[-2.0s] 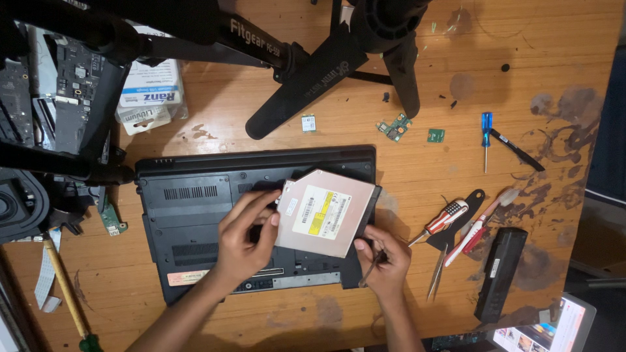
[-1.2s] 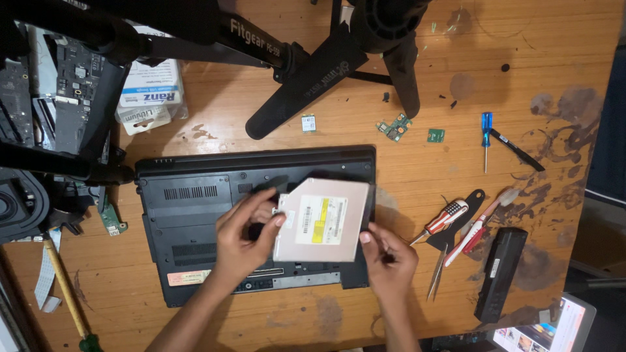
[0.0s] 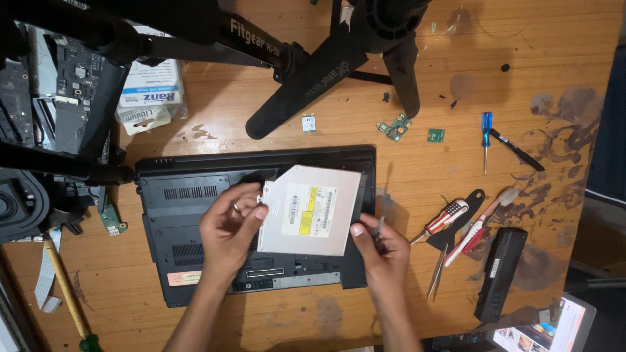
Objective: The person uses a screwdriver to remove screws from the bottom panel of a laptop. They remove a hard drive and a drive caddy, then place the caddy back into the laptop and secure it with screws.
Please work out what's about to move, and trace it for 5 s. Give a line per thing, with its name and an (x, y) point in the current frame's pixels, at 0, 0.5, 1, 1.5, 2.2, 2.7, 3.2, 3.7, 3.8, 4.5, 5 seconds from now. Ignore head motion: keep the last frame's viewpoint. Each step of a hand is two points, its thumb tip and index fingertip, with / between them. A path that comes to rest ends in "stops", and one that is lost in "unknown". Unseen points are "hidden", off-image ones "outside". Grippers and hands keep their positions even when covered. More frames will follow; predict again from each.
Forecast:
silver optical drive caddy: (310, 210) (309, 211) (313, 212) (313, 213) (313, 215) (305, 212) (310, 212) (302, 238) (302, 238) (302, 237) (308, 242)
thin metal pry tool: (381, 217) (385, 206) hidden hidden hidden hidden (355, 259) hidden hidden hidden (439, 217)
left hand: (265, 212)/(257, 186) (264, 211)/(258, 186) (273, 214)/(270, 188) (272, 216)/(269, 190) (273, 220)/(269, 192) (261, 218)/(257, 191) (263, 224)/(258, 195) (260, 244)/(255, 257) (260, 242)/(256, 254) (260, 228)/(262, 214) (261, 235)/(263, 220)
right hand: (355, 229)/(356, 217) (354, 229)/(354, 218) (357, 246)/(362, 231) (345, 254)/(354, 241) (342, 329)/(361, 309) (348, 201)/(357, 195) (340, 234)/(366, 206) (339, 253)/(336, 257) (343, 250)/(336, 257) (411, 237)/(417, 226) (339, 260)/(364, 219)

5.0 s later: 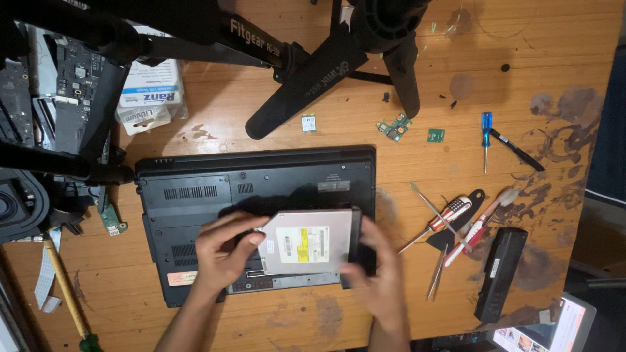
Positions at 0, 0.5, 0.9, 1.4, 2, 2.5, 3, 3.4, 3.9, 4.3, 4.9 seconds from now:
silver optical drive caddy: (308, 242) (327, 274) (300, 245) (296, 236) (320, 238) (425, 210) (431, 209) (411, 204) (406, 201) stops
flag-patterned screwdriver: (443, 219) (443, 219) (443, 219) (443, 219) (443, 219) (443, 219) (443, 219) (443, 219) (443, 219) (443, 219) (476, 217)
left hand: (260, 235)/(263, 220) (253, 264)/(276, 224) (271, 248)/(265, 213) (266, 242)/(261, 219) (268, 254)/(262, 213) (261, 254)/(264, 217) (259, 255)/(266, 221) (260, 255)/(267, 224) (263, 257)/(269, 223) (266, 255)/(272, 224) (269, 254)/(274, 225)
right hand: (339, 260)/(364, 219) (378, 299)/(362, 282) (387, 240)/(382, 238) (407, 230)/(408, 219) (362, 241)/(375, 208) (461, 213)/(477, 190) (464, 214)/(481, 191) (439, 201)/(453, 182) (423, 199)/(449, 183) (423, 205)/(449, 185) (476, 226)/(487, 222)

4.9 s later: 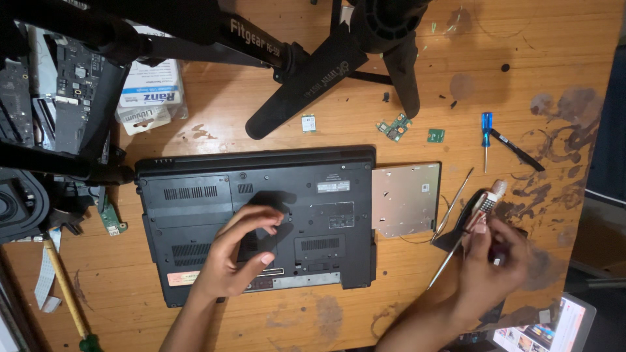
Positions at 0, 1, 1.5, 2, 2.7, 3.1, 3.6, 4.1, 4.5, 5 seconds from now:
flag-patterned screwdriver: (477, 217) (439, 325) (270, 282) (251, 248) (191, 240) (178, 249) (149, 240) (152, 235) (141, 254) (170, 245)
left hand: (270, 254)/(275, 225) (153, 241)/(161, 239) (166, 239)/(171, 237) (168, 237)/(174, 236) (179, 240)/(176, 232) (221, 203)/(222, 194) (216, 190)/(211, 194) (218, 188)/(212, 177) (221, 181)/(209, 184) (222, 186)/(213, 188)
right hand: (476, 226)/(488, 221) (355, 262)/(361, 245) (228, 251)/(230, 245) (213, 221)/(218, 210) (199, 207)/(188, 196) (204, 203)/(209, 207) (205, 197)/(200, 197) (197, 193)/(192, 200) (190, 215)/(192, 209) (196, 210)/(199, 205)

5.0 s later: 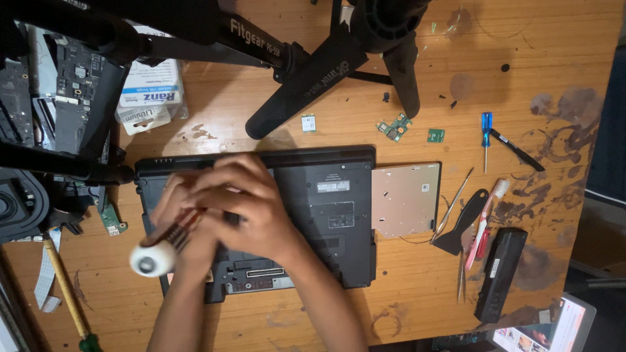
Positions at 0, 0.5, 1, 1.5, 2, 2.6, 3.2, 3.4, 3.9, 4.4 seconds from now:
flag-patterned screwdriver: (169, 242) (166, 242) (197, 259) (203, 275) (203, 282) (193, 295) (188, 315) (203, 305) (192, 299) (171, 286)
left hand: (222, 185)/(213, 186) (216, 188)/(211, 190) (221, 244)/(218, 233) (229, 247)/(225, 226) (225, 245)/(222, 227) (232, 238)/(228, 219) (227, 248)/(226, 233) (235, 251)/(228, 237) (224, 234)/(218, 227) (224, 236)/(216, 229)
right hand: (195, 209)/(198, 203) (192, 216)/(197, 202) (223, 232)/(222, 239) (221, 239)/(221, 240) (218, 239)/(218, 247) (192, 287)/(213, 265) (189, 286)/(208, 280) (206, 286)/(202, 268) (200, 253)/(206, 247) (209, 249)/(209, 244)

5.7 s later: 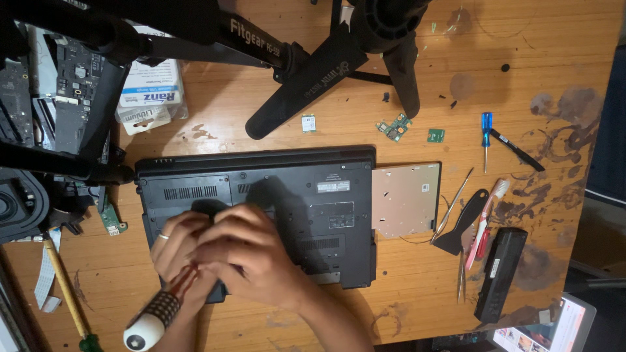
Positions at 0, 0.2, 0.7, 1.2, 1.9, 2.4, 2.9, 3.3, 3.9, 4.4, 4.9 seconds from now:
flag-patterned screwdriver: (163, 306) (164, 297) (174, 290) (164, 295) (176, 279) (191, 286) (263, 330) (367, 244) (469, 215) (462, 212) (456, 210)
left hand: (230, 239)/(215, 229) (230, 231)/(217, 226) (228, 235)/(215, 229) (233, 238)/(217, 230) (225, 240)/(214, 228) (227, 238)/(217, 223) (164, 224)/(169, 218) (148, 216)/(152, 214) (215, 202)/(223, 181) (215, 199)/(221, 191) (216, 196)/(222, 185)
right hand: (195, 264)/(198, 259) (208, 247)/(200, 255) (212, 249)/(207, 251) (212, 249)/(207, 252) (206, 247)/(209, 246) (210, 248)/(211, 246) (241, 288)/(235, 289) (385, 259)/(387, 256) (451, 236)/(461, 234) (449, 235)/(458, 231) (444, 235)/(454, 228)

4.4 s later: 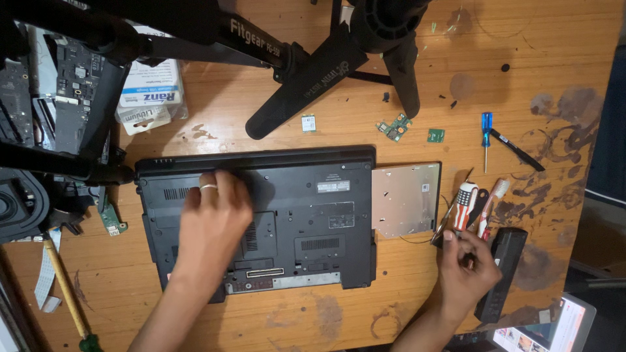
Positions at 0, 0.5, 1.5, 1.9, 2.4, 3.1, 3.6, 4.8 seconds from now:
flag-patterned screwdriver: (463, 210) (457, 208) (454, 206) (447, 204) stops
black vented hard drive cover: (176, 198) (177, 199) (111, 279) (124, 274) (118, 275) stops
left hand: (216, 198)/(222, 190) (217, 195)/(223, 184) (90, 283)/(89, 280) (120, 304)/(117, 300) (202, 241)/(146, 210) (212, 209)/(135, 187) (205, 206)/(134, 186) (178, 203)/(140, 187)
right hand: (450, 234)/(458, 230) (445, 233)/(455, 227) (444, 231)/(453, 225) (439, 231)/(449, 226) (436, 231)/(449, 223) (296, 265)/(309, 261) (209, 196)/(223, 199) (192, 199)/(206, 205)

